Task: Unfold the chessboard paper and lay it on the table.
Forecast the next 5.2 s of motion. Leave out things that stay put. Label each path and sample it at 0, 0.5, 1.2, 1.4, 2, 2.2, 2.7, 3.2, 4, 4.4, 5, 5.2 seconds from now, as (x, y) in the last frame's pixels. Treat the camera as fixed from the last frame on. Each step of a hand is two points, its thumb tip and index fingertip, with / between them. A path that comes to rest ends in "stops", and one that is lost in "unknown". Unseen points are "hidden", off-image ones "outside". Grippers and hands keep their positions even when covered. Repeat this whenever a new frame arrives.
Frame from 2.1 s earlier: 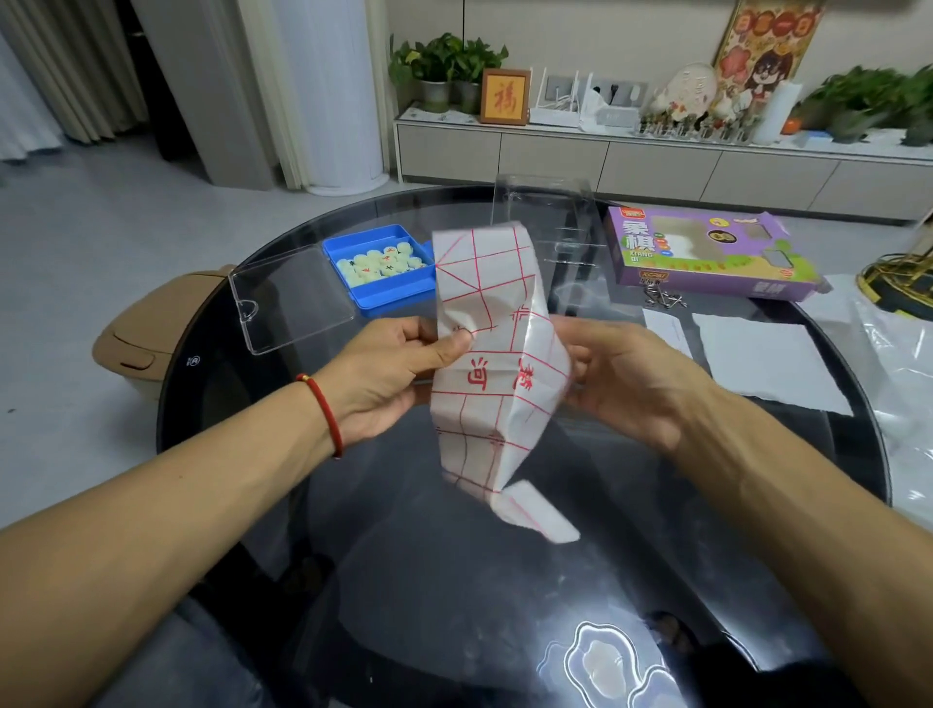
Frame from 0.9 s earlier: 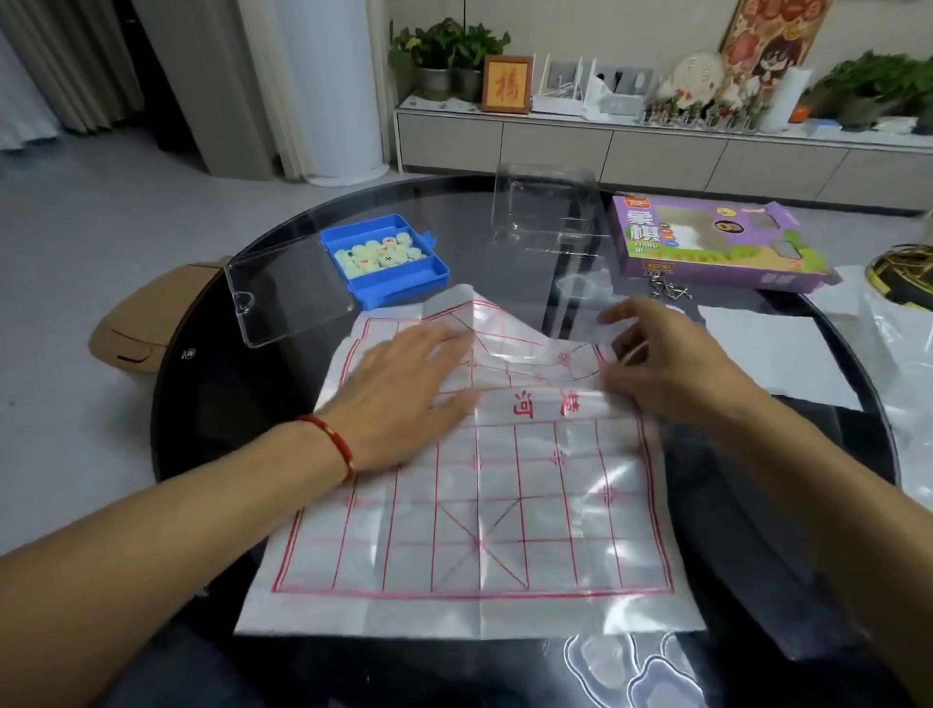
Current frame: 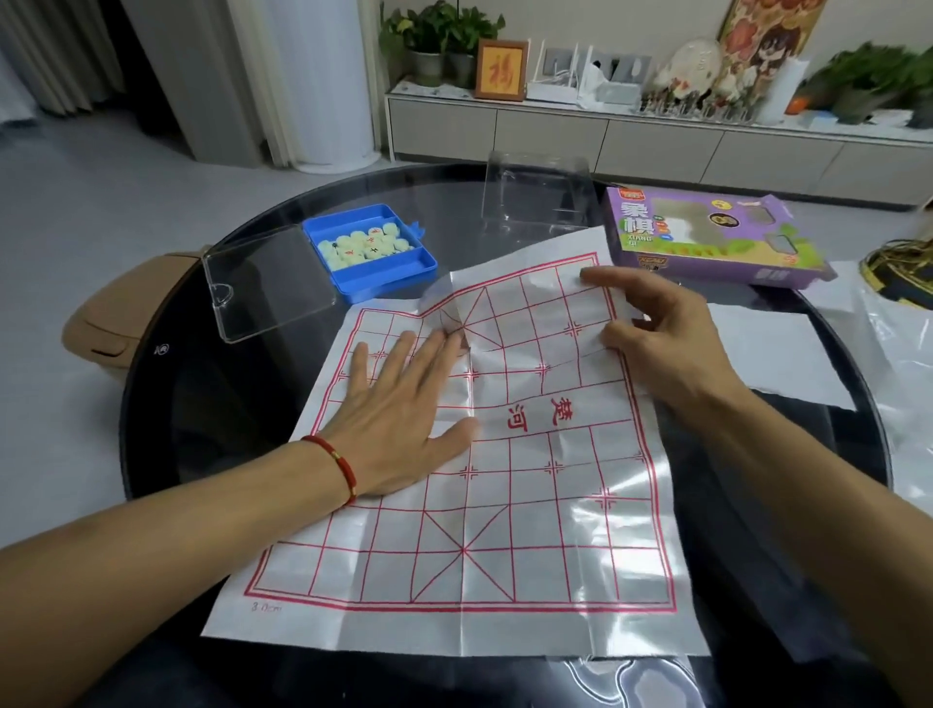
white chessboard paper with red grid: (471, 435) (471, 436) (490, 439) (490, 431) (488, 425) (493, 423) (496, 419) (497, 421) (497, 421) (497, 421) (436, 382) (439, 378)
blue plastic box with clear lid: (369, 250) (369, 250) (369, 250) (369, 250) (369, 250) (369, 250) (369, 250) (369, 250) (364, 237) (388, 217) (463, 219) (469, 219)
left hand: (478, 418)/(457, 333) (478, 419)/(466, 341) (411, 343)/(392, 284) (413, 346)/(403, 292) (416, 332)/(409, 275) (436, 384)/(430, 319) (425, 360)/(414, 304) (306, 318)/(284, 273) (314, 324)/(288, 278) (394, 395)/(411, 360) (366, 407)/(387, 350) (367, 396)/(377, 343)
right hand: (600, 325)/(587, 274) (489, 421)/(491, 352) (499, 421)/(496, 352) (497, 413)/(493, 344) (516, 351)/(525, 301) (535, 355)/(563, 311) (488, 398)/(499, 334) (405, 279)/(423, 262) (426, 237)/(431, 234) (442, 244)/(447, 236) (521, 238)/(526, 240) (527, 238)/(534, 239)

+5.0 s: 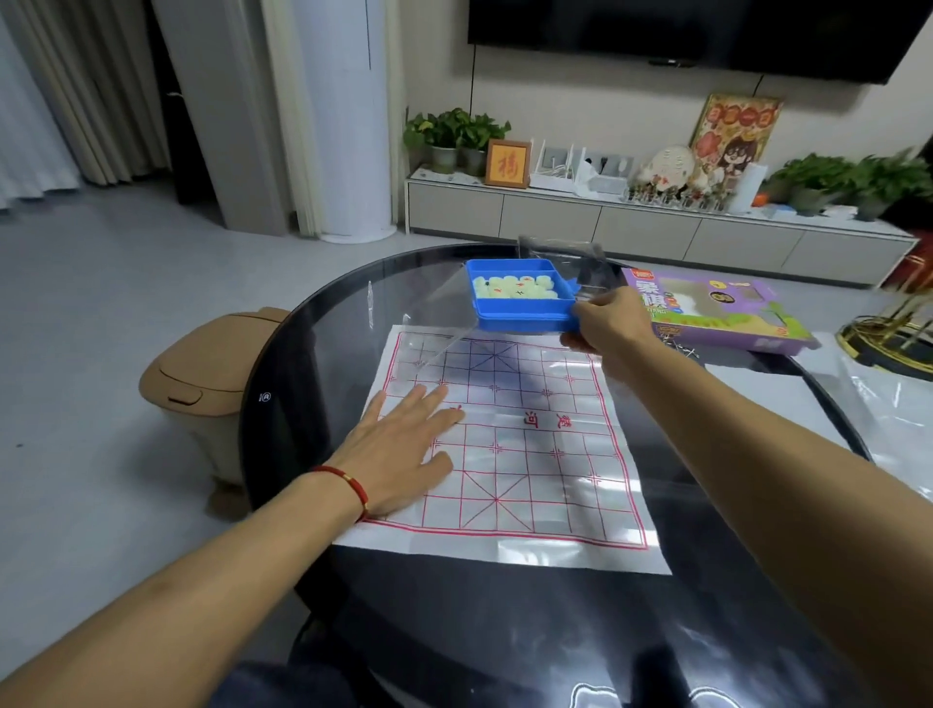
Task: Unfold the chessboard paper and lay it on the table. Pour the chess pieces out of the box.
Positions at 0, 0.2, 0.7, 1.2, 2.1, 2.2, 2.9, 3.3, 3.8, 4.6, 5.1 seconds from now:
blue plastic box with clear lid: (520, 293) (527, 293) (548, 302) (564, 303) (636, 425) (635, 426) (643, 436) (640, 439) (605, 407) stops
handful of pale round chess pieces: hidden hidden hidden hidden hidden hidden (667, 419) (679, 412) (750, 468) (735, 473) (735, 473)
left hand: (449, 448)/(462, 399) (449, 438)/(452, 393) (444, 436)/(447, 387) (518, 322)/(486, 311) (589, 421)/(585, 369) (587, 422)/(583, 373) (603, 429)/(600, 381) (595, 426)/(597, 382) (567, 405)/(557, 363) stops
right hand: (572, 310)/(574, 311) (579, 311)/(581, 311) (601, 324)/(601, 323) (619, 337)/(612, 335) (640, 423)/(605, 386) (637, 423)/(606, 390) (653, 434)/(635, 416) (669, 420)/(660, 407) (737, 479)/(721, 467) (772, 452)/(748, 430) (748, 457)/(736, 442)

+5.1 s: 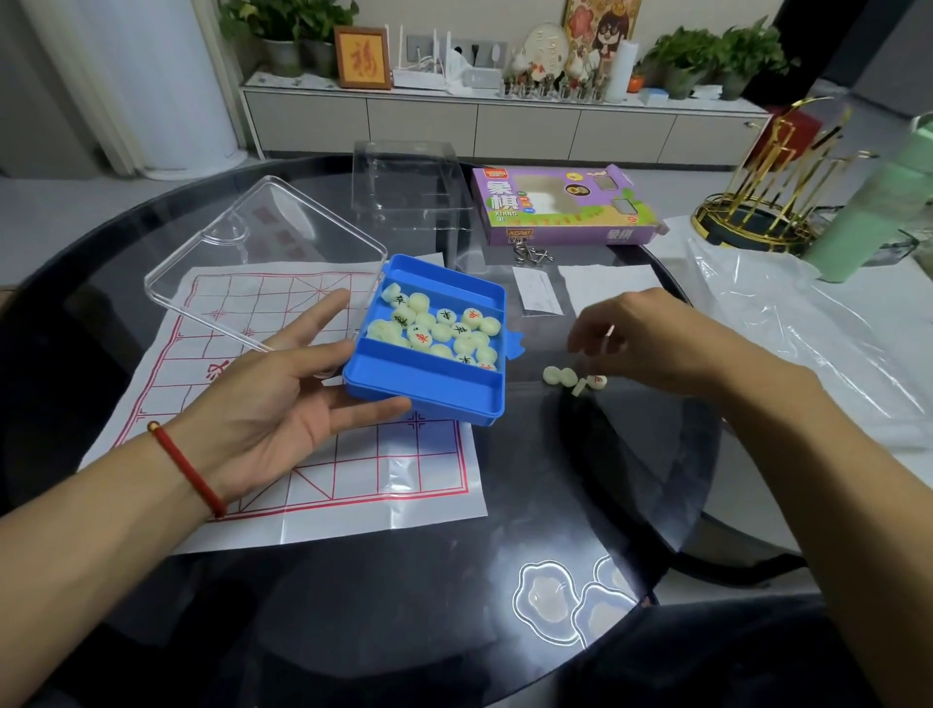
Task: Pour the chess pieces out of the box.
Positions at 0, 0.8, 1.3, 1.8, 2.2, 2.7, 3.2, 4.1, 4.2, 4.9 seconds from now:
blue plastic box with clear lid: (432, 337) (431, 339) (450, 351) (454, 349) (460, 357) (461, 361) (467, 361) (447, 341) stops
pale chess piece with red character: hidden hidden hidden hidden hidden hidden (479, 342) (574, 343) (583, 343) (586, 358)
left hand: (358, 340)/(359, 291) (358, 343)/(361, 293) (380, 356)/(382, 297) (387, 364)/(392, 301) (396, 367)/(401, 304) (397, 371)/(402, 308) (400, 367)/(403, 309) (375, 352)/(375, 300) stops
right hand: (584, 362)/(572, 349) (559, 377)/(565, 363) (489, 348)/(482, 321) (469, 345)/(465, 313) (471, 351)/(462, 324) (471, 357)/(468, 335) (479, 352)/(470, 330) (573, 352)/(567, 339) (579, 350)/(572, 334) (610, 357)/(594, 344)

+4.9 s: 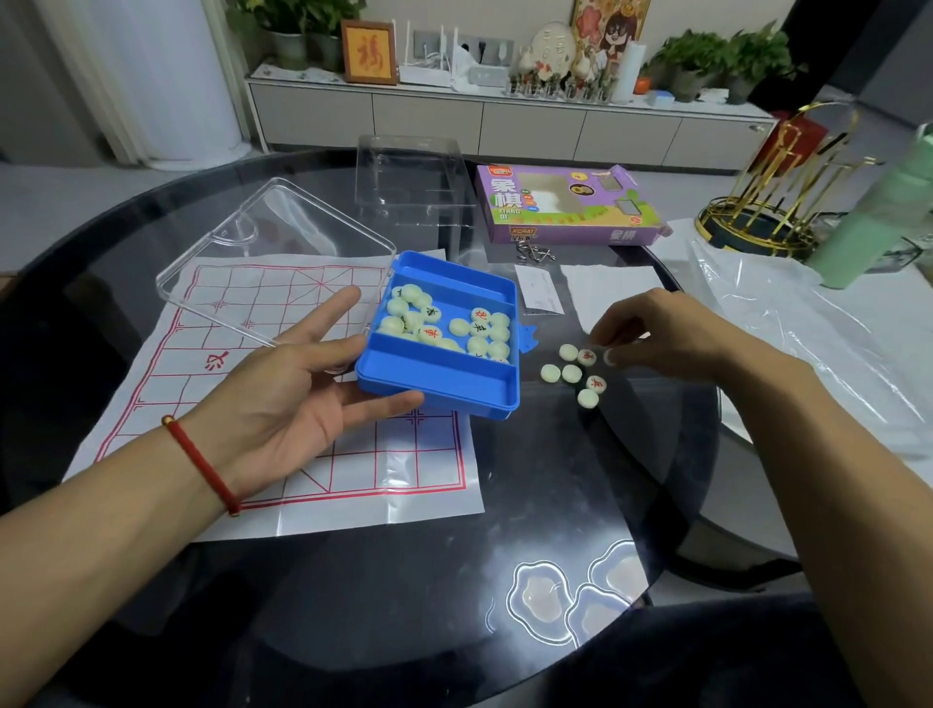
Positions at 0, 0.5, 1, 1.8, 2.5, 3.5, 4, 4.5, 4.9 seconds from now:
blue plastic box with clear lid: (443, 333) (444, 333) (458, 344) (463, 353) (464, 351) (468, 351) (454, 342) (454, 342) (469, 358)
left hand: (369, 343)/(371, 293) (369, 343)/(371, 293) (394, 354)/(393, 294) (398, 363)/(401, 300) (398, 359)/(398, 298) (401, 359)/(403, 300) (386, 352)/(383, 297) (384, 352)/(381, 297) (404, 366)/(407, 304)
right hand: (611, 357)/(595, 343) (602, 370)/(588, 355) (477, 352)/(469, 324) (464, 346)/(446, 322) (470, 341)/(466, 328) (483, 341)/(471, 320) (563, 309)/(557, 302) (589, 365)/(584, 355) (467, 365)/(456, 329)

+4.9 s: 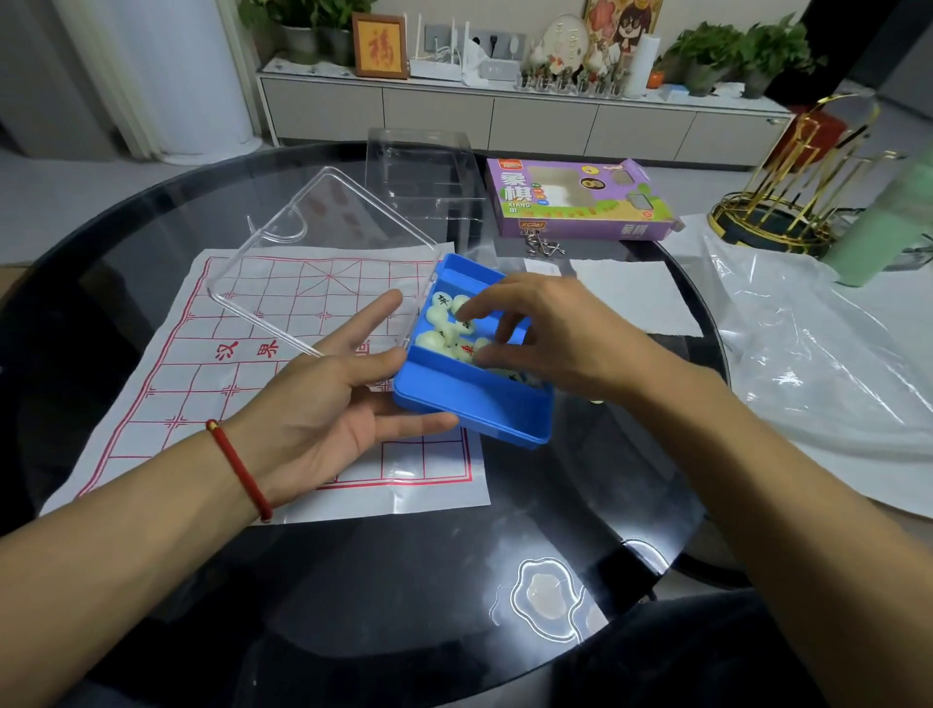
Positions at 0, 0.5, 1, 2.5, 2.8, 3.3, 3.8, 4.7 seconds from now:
blue plastic box with clear lid: (477, 350) (479, 360) (488, 365) (454, 326) (452, 325) (471, 343) stops
left hand: (412, 357)/(416, 296) (417, 364)/(421, 302) (425, 367)/(432, 304) (383, 339)/(380, 287) (380, 337)/(377, 286) (408, 349)/(407, 289) (400, 347)/(400, 288) (399, 348)/(401, 292)
right hand: (475, 357)/(464, 321) (463, 341)/(455, 323) (465, 349)/(449, 330) (581, 349)/(556, 333) (597, 350)/(571, 332) (479, 325)/(475, 300) (467, 347)/(461, 320) (482, 347)/(470, 340)

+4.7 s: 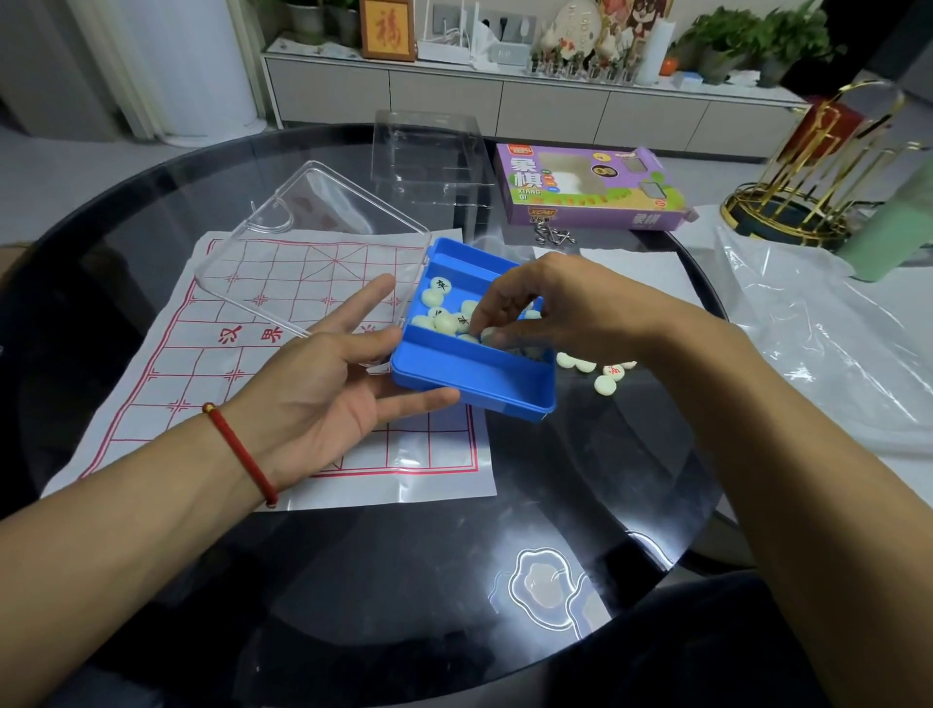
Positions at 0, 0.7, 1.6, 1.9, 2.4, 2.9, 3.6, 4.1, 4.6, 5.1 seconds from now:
blue plastic box with clear lid: (478, 328) (479, 333) (476, 327) (476, 326) (474, 323) (473, 321) (485, 332) (490, 340) (491, 343) (495, 348)
handful of pale round chess pieces: hidden (505, 345) (603, 301) (672, 361) (642, 357) (638, 357) hidden hidden hidden hidden
left hand: (407, 334)/(409, 277) (411, 340)/(414, 280) (405, 333)/(404, 280) (406, 330)/(403, 279) (401, 330)/(399, 277) (401, 329)/(399, 278) (415, 341)/(417, 279) (423, 347)/(427, 283) (425, 349)/(429, 286) (428, 350)/(434, 290)
right hand: (491, 335)/(479, 328) (505, 351)/(485, 341) (591, 314)/(591, 303) (657, 368)/(662, 360) (651, 360)/(646, 359) (640, 350)/(646, 355) (522, 308)/(523, 298) (496, 310)/(489, 297) (496, 325)/(473, 300) (502, 322)/(495, 305)

